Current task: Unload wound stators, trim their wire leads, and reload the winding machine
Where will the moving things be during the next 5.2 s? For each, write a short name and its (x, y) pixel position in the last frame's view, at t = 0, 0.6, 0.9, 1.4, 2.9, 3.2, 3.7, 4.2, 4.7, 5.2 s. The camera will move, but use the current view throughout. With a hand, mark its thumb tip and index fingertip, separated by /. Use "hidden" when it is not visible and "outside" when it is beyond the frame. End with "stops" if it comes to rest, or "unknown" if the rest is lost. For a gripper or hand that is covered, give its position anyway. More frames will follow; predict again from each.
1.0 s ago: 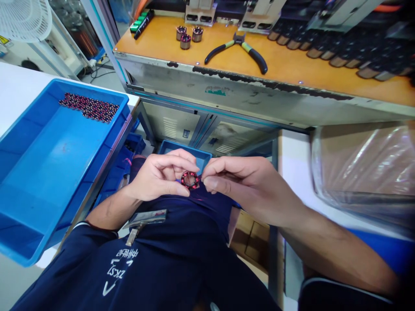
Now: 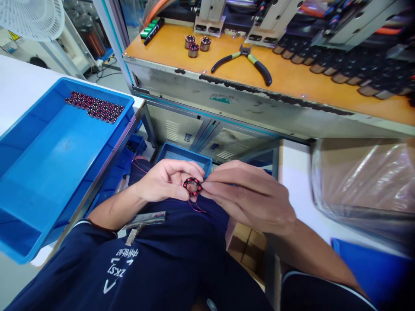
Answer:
wound stator with red coils: (193, 187) (199, 178) (199, 173) (199, 190) (200, 171) (200, 175) (199, 164) (197, 163) (210, 158) (199, 166)
left hand: (191, 200)/(199, 183) (194, 189)/(202, 173) (193, 197)/(201, 174) (187, 196)/(202, 187) (193, 180)/(199, 168) (184, 174)/(182, 159) (195, 179)/(192, 161) (194, 177)/(193, 162) (183, 147)/(189, 144) (205, 179)/(210, 157)
right hand: (203, 193)/(203, 197) (210, 182)/(210, 187) (213, 177)/(212, 180) (209, 190)/(209, 197) (212, 176)/(211, 180) (215, 169)/(214, 177) (218, 167)/(216, 174) (200, 174)/(204, 182) (202, 167)/(207, 156) (200, 180)/(204, 168)

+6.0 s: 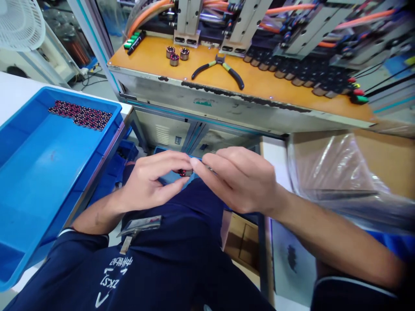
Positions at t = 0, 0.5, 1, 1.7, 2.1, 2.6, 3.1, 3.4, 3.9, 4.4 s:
wound stator with red coils: (185, 172) (173, 157) (155, 144) (169, 148) (169, 151) (169, 152) (169, 157) (169, 161) stops
green and black cutting pliers: (219, 67) (219, 67) (222, 74) (192, 180) (190, 177) (191, 178) (201, 186) (198, 188) (193, 190) (191, 188)
left hand: (186, 180)/(198, 169) (173, 168)/(179, 161) (159, 153)/(160, 144) (172, 157)/(175, 149) (171, 158)/(173, 152) (171, 158)/(174, 152) (173, 169)/(167, 146) (172, 169)/(173, 155) (167, 171)/(165, 158) (166, 172)/(164, 159)
right hand: (206, 174)/(198, 178) (204, 74)/(218, 61) (219, 94)/(226, 78) (193, 203)/(188, 170) (190, 198)/(184, 168) (189, 193)/(181, 169) (201, 209)/(194, 175) (202, 213)/(190, 179) (200, 219)/(182, 188) (197, 215)/(181, 182)

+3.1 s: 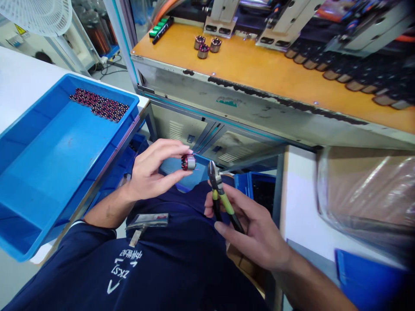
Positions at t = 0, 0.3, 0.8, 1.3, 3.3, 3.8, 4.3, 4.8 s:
wound stator with red coils: (188, 162) (187, 167) (184, 167) (185, 167) (87, 110) hidden hidden hidden
wound stator with red coils: (203, 51) (203, 51) (203, 51) (203, 51) (203, 51) (203, 51) (199, 45) (177, 133)
green and black cutting pliers: (219, 197) (216, 199) (209, 200) (207, 197) (260, 61) (261, 50) (264, 60) (264, 60)
left hand: (190, 175)/(189, 151) (188, 175)/(194, 162) (183, 176)/(186, 165) (181, 177)/(183, 165) (95, 108)/(90, 107) (121, 75)/(109, 54) (208, 54)/(199, 19) (182, 145)/(168, 94)
right hand: (216, 221)/(214, 186) (218, 228)/(209, 189) (215, 233)/(199, 198) (212, 229)/(198, 191) (249, 70)/(259, 64) (256, 56)/(266, 58) (288, 30)/(300, 23) (213, 126)/(210, 101)

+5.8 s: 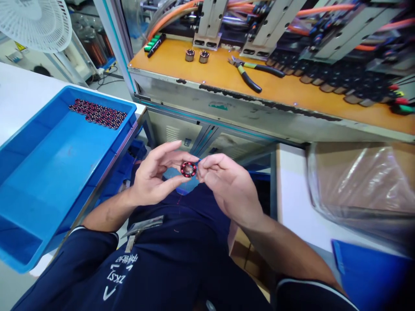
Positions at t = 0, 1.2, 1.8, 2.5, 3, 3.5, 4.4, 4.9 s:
wound stator with red coils: (189, 169) (188, 173) (187, 183) (186, 185) (187, 184) (185, 183) (188, 190) (189, 193)
left hand: (188, 185)/(179, 143) (191, 188)/(188, 157) (185, 196)/(190, 174) (184, 199)/(189, 177) (186, 197)/(190, 176) (184, 197)/(188, 176) (188, 212)/(196, 183) (186, 206)/(195, 187)
right hand: (200, 174)/(201, 173) (195, 179)/(196, 183) (198, 176)/(208, 188) (185, 171)/(197, 178) (191, 182)/(197, 186) (199, 186)/(205, 186) (195, 193)/(198, 198) (201, 197)/(198, 194)

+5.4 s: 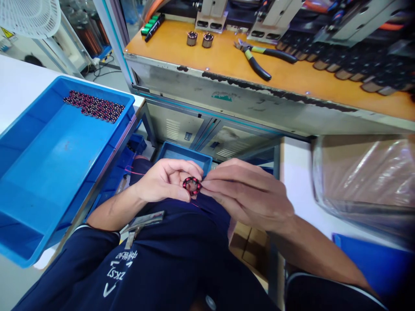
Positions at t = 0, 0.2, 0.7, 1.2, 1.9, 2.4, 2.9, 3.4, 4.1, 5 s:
wound stator with red coils: (192, 186) (194, 183) (200, 176) (197, 185) (193, 176) (195, 168) (203, 164) (207, 170) (201, 157) (205, 165)
left hand: (192, 202)/(199, 180) (196, 203)/(202, 176) (194, 189)/(198, 170) (183, 193)/(188, 175) (174, 184)/(178, 165) (190, 189)/(185, 165) (200, 181)/(200, 163) (202, 165)/(207, 169) (200, 172)/(199, 155) (211, 184)/(212, 156)
right hand: (203, 190)/(202, 194) (205, 184)/(204, 187) (211, 182)/(211, 184) (210, 186)/(207, 190) (206, 176)/(206, 179) (213, 169)/(211, 171) (218, 170)/(218, 173) (219, 166)/(219, 171) (210, 164)/(212, 174) (206, 172)/(206, 172)

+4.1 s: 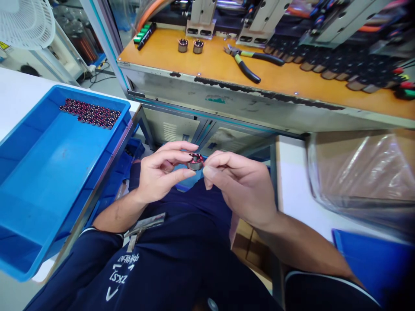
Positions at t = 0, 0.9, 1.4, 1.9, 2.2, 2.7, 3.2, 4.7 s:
wound stator with red coils: (195, 162) (200, 169) (196, 171) (192, 171) (189, 174) (175, 155) (174, 147) (179, 155)
green and black cutting pliers: (245, 59) (245, 59) (245, 59) (245, 59) (245, 59) (238, 55) (235, 143) (200, 181)
left hand: (196, 176)/(193, 160) (206, 187)/(206, 160) (199, 186)/(203, 165) (193, 181)/(204, 170) (190, 183)/(200, 174) (176, 166)/(182, 158) (177, 157)/(180, 150) (180, 164)/(183, 158)
right hand: (204, 168)/(206, 177) (202, 176)/(201, 176) (205, 178)/(205, 183) (229, 177)/(226, 170) (203, 180)/(206, 191) (229, 66)/(241, 61) (230, 156)/(227, 137) (199, 200)/(191, 173)

